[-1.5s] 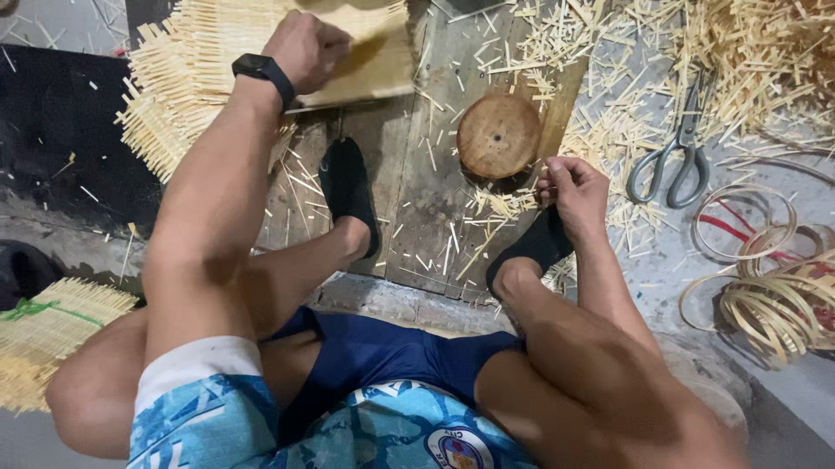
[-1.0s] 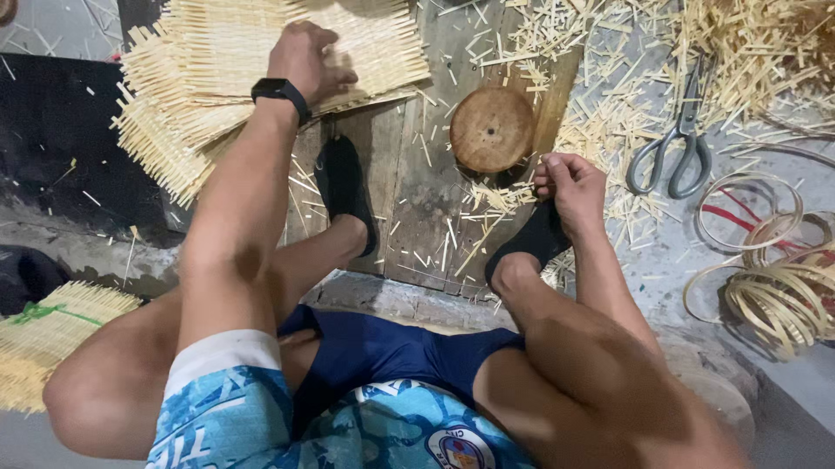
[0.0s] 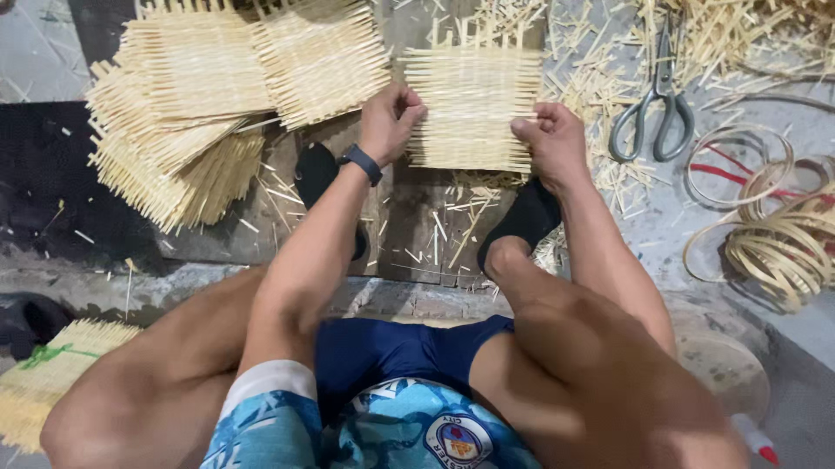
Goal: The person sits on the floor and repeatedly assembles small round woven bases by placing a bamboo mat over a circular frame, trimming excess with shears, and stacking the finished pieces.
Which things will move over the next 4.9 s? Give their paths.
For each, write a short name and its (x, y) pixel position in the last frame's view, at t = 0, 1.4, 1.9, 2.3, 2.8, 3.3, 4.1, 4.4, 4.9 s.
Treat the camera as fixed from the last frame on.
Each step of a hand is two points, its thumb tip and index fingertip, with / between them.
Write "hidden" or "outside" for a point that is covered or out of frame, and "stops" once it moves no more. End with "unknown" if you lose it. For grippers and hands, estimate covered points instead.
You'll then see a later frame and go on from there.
woven bamboo mat: (472, 104) (494, 133) stops
thin bamboo ring: (738, 165) (741, 172) (754, 251) outside outside (498, 373) (489, 163) (489, 150) (486, 155)
left hand: (420, 106)/(413, 103) (381, 105)/(360, 81) (462, 106)/(451, 76) (662, 245)/(676, 212) (532, 162)/(515, 226) (442, 104)/(466, 127) (450, 107)/(445, 98) (445, 121)/(440, 111) (443, 122)/(437, 108)
right hand: (517, 120)/(524, 112) (693, 134)/(700, 144) (718, 227)/(732, 218) (741, 262)/(751, 243) (545, 250)/(544, 244) (634, 159)/(584, 175) (541, 125)/(548, 121) (533, 123)/(542, 114) (532, 121)/(539, 113)

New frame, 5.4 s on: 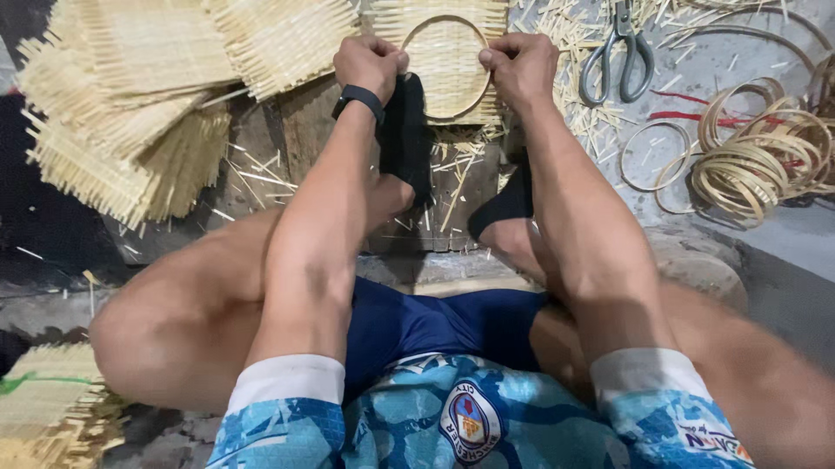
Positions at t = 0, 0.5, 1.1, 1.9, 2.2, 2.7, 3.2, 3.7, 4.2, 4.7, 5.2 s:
woven bamboo mat: (441, 59) (441, 59) (441, 59) (441, 59) (441, 59) (441, 59) outside (484, 24) (489, 9) (480, 17) (470, 12)
thin bamboo ring: (445, 68) (453, 82) (466, 75) (462, 58) (456, 49) (455, 36) outside (470, 53) (474, 45) (469, 46) (466, 44)
round wooden mold block: hidden hidden hidden hidden hidden hidden (473, 23) (472, 59) (479, 51) (473, 48) (472, 46)
gray metal shears: (621, 35) (621, 35) (621, 35) (621, 35) (621, 35) (621, 35) (621, 35) (632, 41) (598, 70) (554, 43) (550, 35)
left hand: (399, 55)/(391, 56) (407, 68)/(401, 62) (461, 19)/(461, 14) outside/(444, 2) outside outside/(416, 5) (446, 22)/outside (474, 92)/(449, 37) (448, 76)/(492, 24) (475, 86)/(464, 5) (478, 75)/(462, 9)
right hand: (484, 52)/(492, 43) (487, 64)/(499, 55) (450, 116)/(449, 132) (445, 99)/(445, 119) (486, 5)/(491, 19) outside unknown

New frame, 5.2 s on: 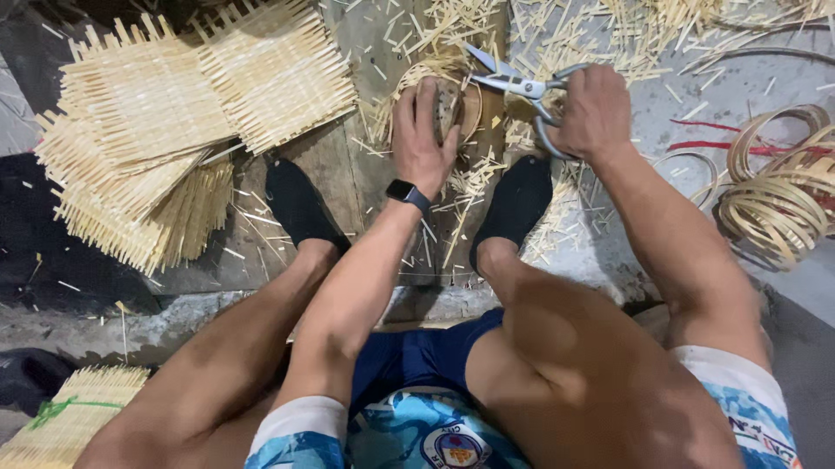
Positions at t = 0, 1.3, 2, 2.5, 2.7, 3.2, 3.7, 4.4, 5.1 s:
woven bamboo mat: (434, 89) (445, 86) (435, 99) (442, 107) (438, 103) (454, 120) (453, 126) (447, 116) (444, 126)
thin bamboo ring: (440, 107) (441, 106) (434, 109) (442, 114) (438, 109) (451, 127) (454, 129) (447, 124) (446, 127)
round wooden mold block: (446, 108) (447, 111) (440, 111) (449, 120) (443, 115) (448, 140) (454, 131) (451, 136) (489, 165)
gray metal shears: (532, 89) (517, 89) (521, 87) (516, 89) (528, 82) (615, 79) stops
left hand: (456, 133)/(432, 77) (455, 141)/(437, 82) (447, 140)/(436, 81) (442, 146)/(471, 102) (423, 152)/(463, 110) (447, 97)/(448, 84) (426, 99)/(430, 92) (417, 125)/(409, 121) (420, 86)/(426, 103)
right hand: (541, 114)/(572, 90) (543, 108)/(573, 98) (547, 102)/(568, 86) (538, 106)/(570, 90) (556, 101)/(572, 95) (528, 121)/(542, 97) (489, 128)/(491, 137) (495, 130)/(506, 136) (485, 166)/(487, 159)

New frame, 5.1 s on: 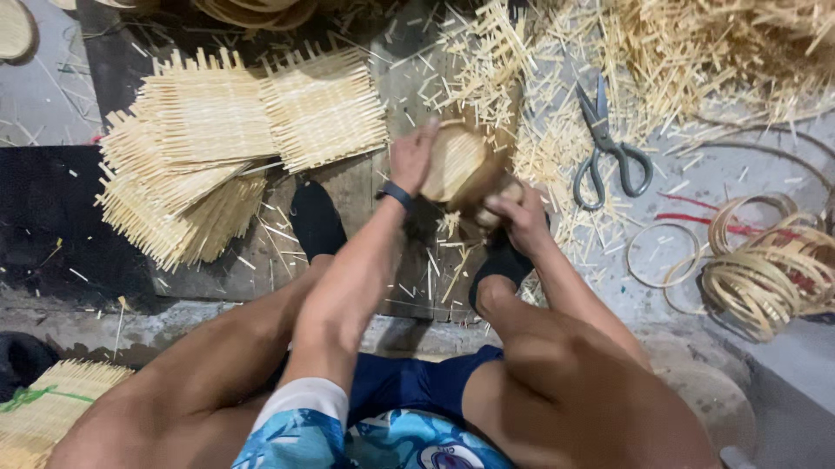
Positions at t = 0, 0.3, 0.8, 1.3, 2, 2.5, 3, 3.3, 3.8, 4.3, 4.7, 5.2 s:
woven bamboo mat: (454, 163) outside hidden hidden hidden hidden hidden hidden hidden hidden hidden hidden
woven bamboo mat: (324, 108) (324, 108) (324, 108) (314, 87) (452, 139) (465, 141) (468, 156) stops
thin bamboo ring: (457, 163) outside hidden hidden hidden hidden hidden hidden hidden hidden hidden hidden
thin bamboo ring: (663, 254) (663, 254) (663, 254) (663, 254) (663, 254) (663, 254) (647, 238) (597, 165) (546, 174) (507, 284) (500, 273) (464, 154)
round wooden mold block: (493, 195) (521, 179) (468, 161) (470, 141) hidden hidden hidden hidden hidden hidden hidden hidden
left hand: (438, 124)/(440, 141) (363, 13)/(383, 25) (446, 146)/(441, 135) (344, 129)/(338, 107) (428, 161)/(410, 138) (420, 151)/(406, 143) (376, 137)/(342, 106) (494, 166)/(496, 148) (482, 145)/(503, 145) (483, 137)/(493, 209) (454, 133)/(459, 202) (396, 104)/(439, 120)
right hand: (490, 195)/(492, 191) (527, 195)/(518, 179) (506, 159)/(490, 158) (509, 174)/(503, 178) (490, 155)/(496, 149) (495, 157)/(506, 145) (605, 236)/(614, 239) (626, 214)/(626, 209) (561, 220)/(566, 198) (503, 235)/(493, 212) (483, 201)/(500, 212) (549, 129)/(520, 131)

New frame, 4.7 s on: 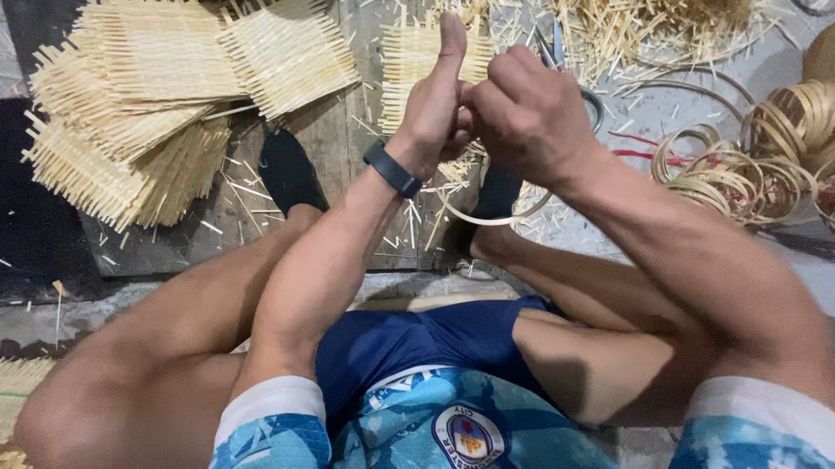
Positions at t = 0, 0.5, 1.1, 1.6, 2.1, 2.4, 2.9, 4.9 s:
woven bamboo mat: (420, 72) (420, 72) (420, 72) (420, 72) (420, 72) (420, 72) (420, 72) (449, 79)
thin bamboo ring: (493, 167) (450, 55) (454, 80) (453, 85) (454, 96) (453, 97) (456, 107) (445, 83)
left hand: (440, 26)/(445, 111) (377, 14)/(418, 33) (412, 34)/(414, 58) (400, 88)/(395, 79) (400, 93)/(391, 83) (399, 91)/(389, 83) (403, 101)/(394, 97) (432, 63)/(432, 43)
right hand: (469, 103)/(488, 107) (524, 30)/(495, 42) (495, 70)/(487, 83) (481, 85)/(483, 75) (478, 93)/(484, 85) (477, 93)/(482, 85) (481, 100)/(486, 91) unknown

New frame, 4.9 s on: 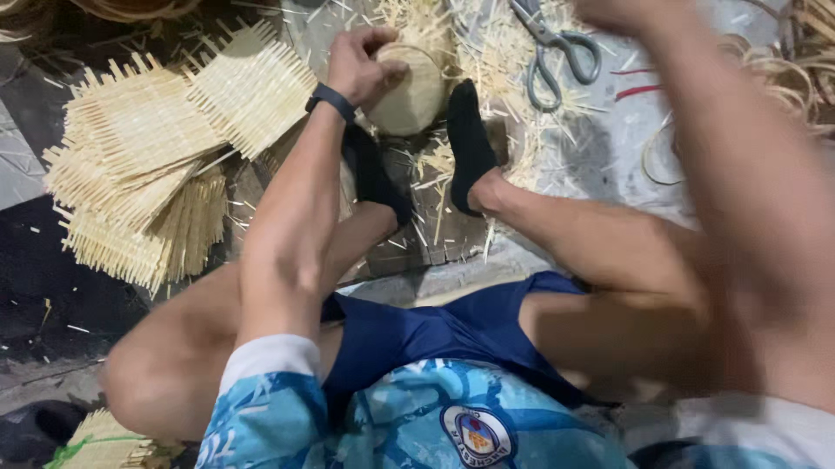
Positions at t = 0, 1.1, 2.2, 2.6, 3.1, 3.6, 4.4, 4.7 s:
woven bamboo mat: (407, 86) (447, 54) (434, 49) (434, 54) (441, 53) (446, 62) (447, 66) (441, 63)
thin bamboo ring: (404, 90) (441, 74) (435, 73) (437, 77) (443, 72) (445, 81) (447, 80) (440, 76)
round wooden mold block: hidden (447, 73) (443, 73) (441, 74) (447, 75) (455, 89) (450, 82) (443, 78)
gray metal shears: (547, 39) (543, 68) (516, 59) (513, 57) (515, 50) (506, 52) (500, 57) (507, 56)
left hand: (401, 62)/(397, 42) (456, 98)/(458, 53) (462, 94)/(443, 50) (458, 89)/(425, 52) (449, 98)/(446, 54) (443, 116)/(463, 75) (455, 110)/(462, 72) (453, 99)/(421, 52)

